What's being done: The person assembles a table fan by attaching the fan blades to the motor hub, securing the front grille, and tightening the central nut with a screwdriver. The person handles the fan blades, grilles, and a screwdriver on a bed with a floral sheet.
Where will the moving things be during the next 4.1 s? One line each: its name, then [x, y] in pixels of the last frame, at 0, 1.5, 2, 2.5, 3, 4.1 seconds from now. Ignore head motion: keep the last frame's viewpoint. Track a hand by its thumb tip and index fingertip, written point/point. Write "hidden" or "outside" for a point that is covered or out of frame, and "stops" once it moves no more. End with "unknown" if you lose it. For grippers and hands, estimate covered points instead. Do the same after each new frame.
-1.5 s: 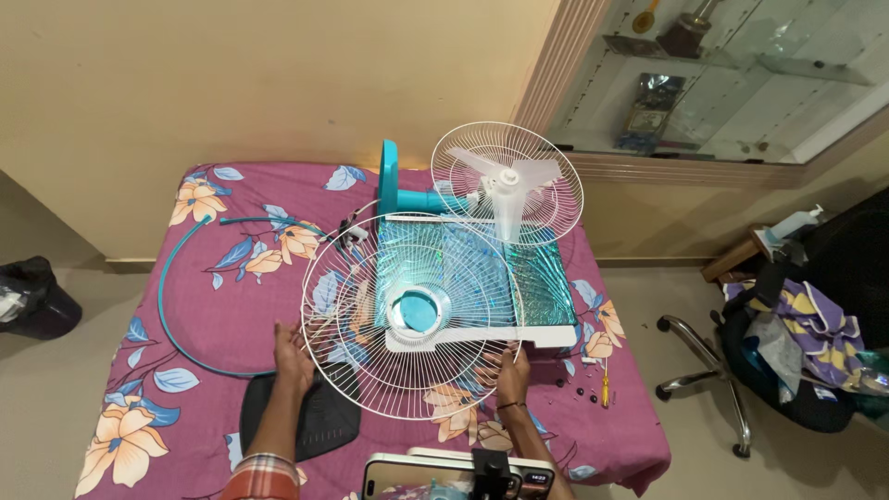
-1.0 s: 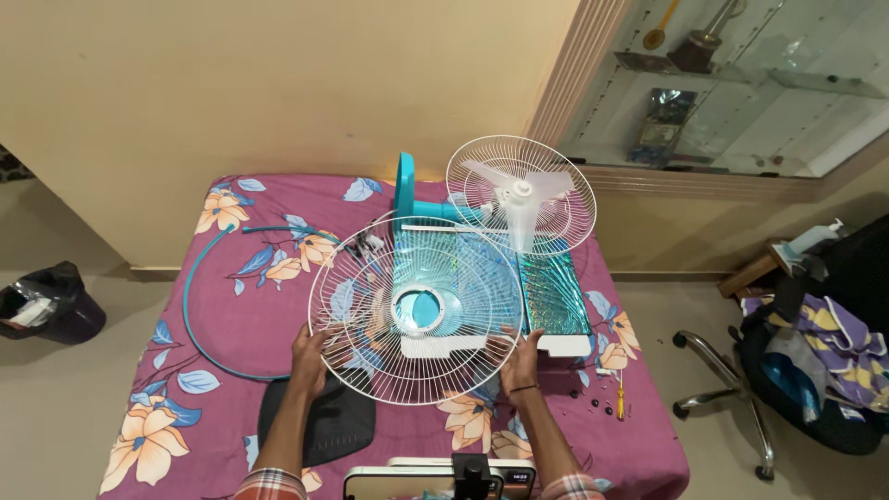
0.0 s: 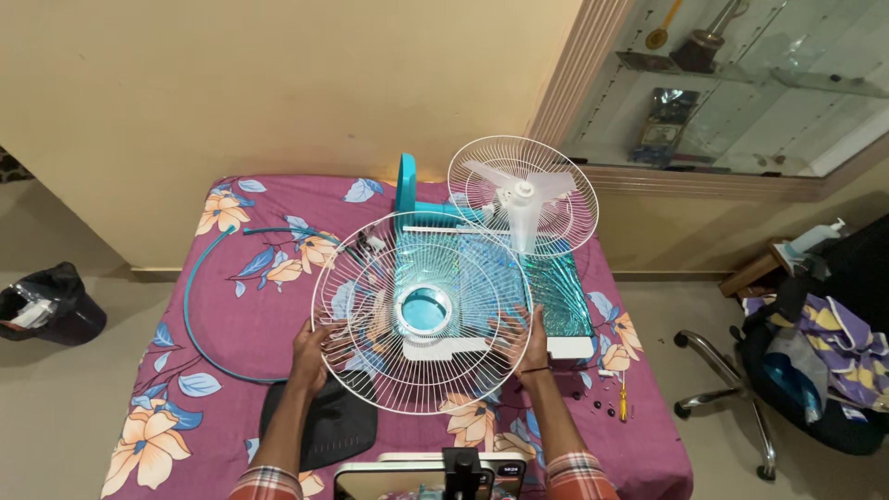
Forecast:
white wire front fan grille: [422, 311] [435, 313] [438, 306] [451, 309] [432, 305] [435, 310]
left hand: [328, 326]/[324, 308] [338, 300]/[340, 290] [344, 325]/[340, 312] [343, 294]/[343, 299] [331, 302]/[341, 299] [341, 309]/[338, 293]
right hand: [541, 310]/[515, 307] [535, 335]/[531, 331] [522, 342]/[531, 338] [549, 316]/[548, 304] [539, 311]/[533, 310] [491, 385]/[501, 374]

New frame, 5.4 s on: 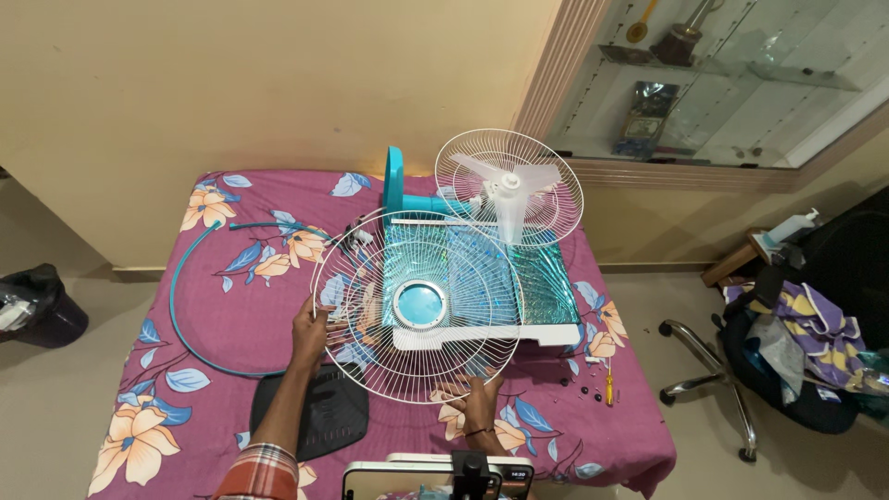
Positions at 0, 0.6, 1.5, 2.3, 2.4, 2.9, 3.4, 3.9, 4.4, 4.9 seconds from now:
left hand: [325, 307]/[326, 294] [326, 306]/[326, 291] [327, 306]/[324, 291] [409, 286]/[410, 276] [445, 295]/[448, 285] [578, 343]/[580, 336] [560, 371]/[558, 363] [539, 365]/[541, 360] [533, 364]/[533, 359] [609, 339]/[609, 330]
right hand: [472, 380]/[483, 366] [474, 377]/[484, 364] [477, 365]/[482, 364] [526, 343]/[545, 339] [539, 345]/[554, 339] [614, 373]/[614, 367] [621, 380]/[615, 374] [596, 366]/[593, 361] [592, 358]/[590, 356] [631, 344]/[628, 343]

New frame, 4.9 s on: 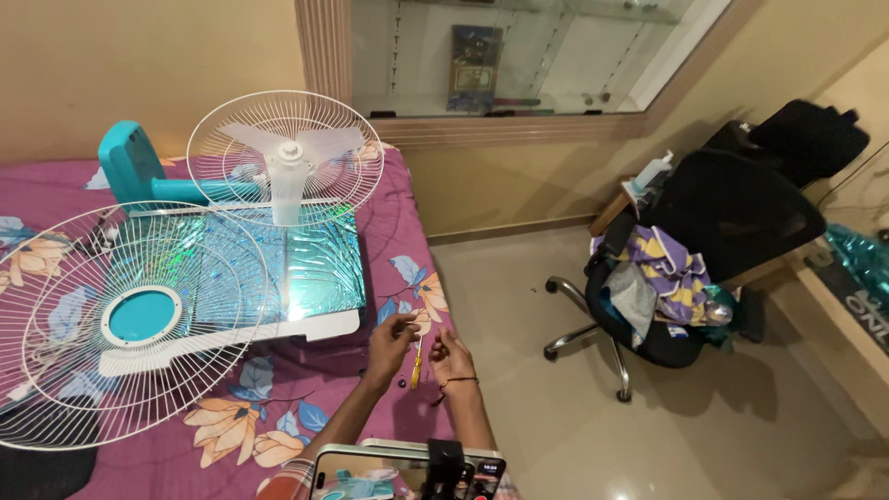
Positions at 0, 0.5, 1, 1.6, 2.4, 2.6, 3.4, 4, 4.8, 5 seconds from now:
small metal screw: hidden [429, 336] [399, 343] hidden hidden hidden hidden hidden hidden hidden
left hand: [411, 327]/[414, 317] [425, 335]/[425, 329] [394, 334]/[400, 342] [289, 330]/[296, 332] [212, 317]/[200, 311] [215, 325]/[197, 311] [210, 335]/[197, 318] [216, 331]/[215, 320] stops
right hand: [443, 327]/[441, 327] [439, 327]/[432, 330] [404, 339]/[403, 334] [362, 322]/[360, 318] [260, 317]/[264, 317] [246, 324]/[251, 322] [231, 311]/[233, 305] [235, 328]/[237, 315] [238, 323]/[235, 304] [238, 322]/[236, 303]

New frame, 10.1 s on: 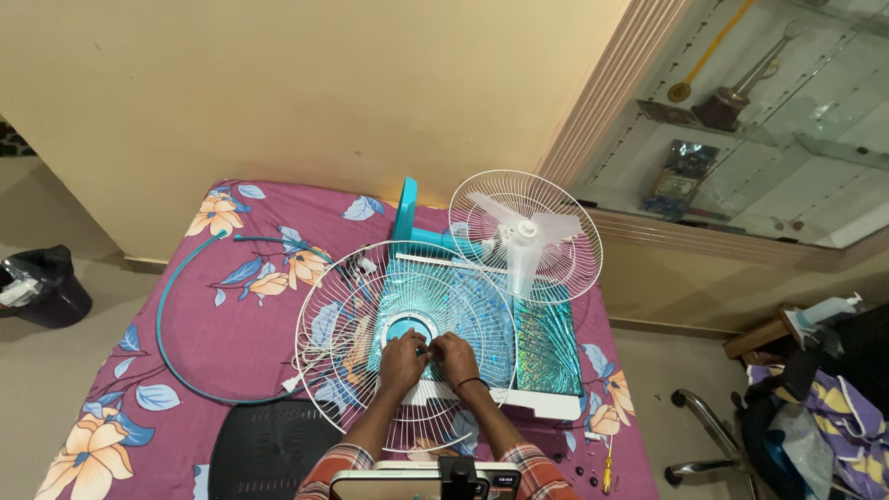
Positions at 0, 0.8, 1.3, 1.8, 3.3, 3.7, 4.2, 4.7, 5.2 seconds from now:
left hand: [428, 358]/[425, 352] [427, 361]/[425, 346] [429, 362]/[424, 338] [425, 365]/[393, 316] stops

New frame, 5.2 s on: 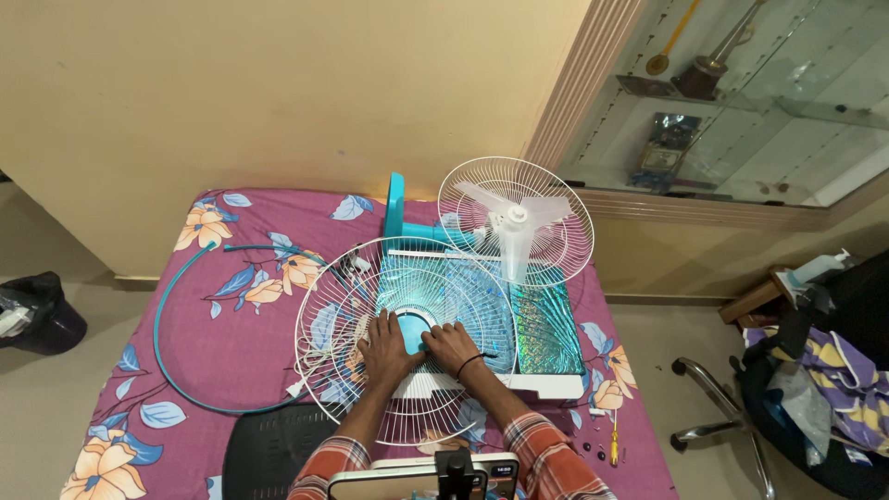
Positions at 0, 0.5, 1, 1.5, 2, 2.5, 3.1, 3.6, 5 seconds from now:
yellow-handled screwdriver: [614, 443] [614, 443] [614, 443] [614, 443] [614, 443] [614, 443] [613, 433] [631, 441] [499, 338]
left hand: [425, 360]/[391, 313] [427, 358]/[390, 313] [430, 353]/[397, 314] [432, 354]/[421, 332] [571, 383]/[568, 367] [581, 435]/[575, 412] [573, 424]/[568, 403] [593, 416]/[586, 396] [401, 358]/[407, 329]
right hand: [433, 347]/[429, 340] [427, 341]/[437, 339] [496, 343]/[492, 346] [545, 366]/[540, 369] [610, 422]/[605, 424] [628, 446]/[627, 447] [600, 440]/[606, 436] [619, 428]/[616, 427] [497, 343]/[497, 336]

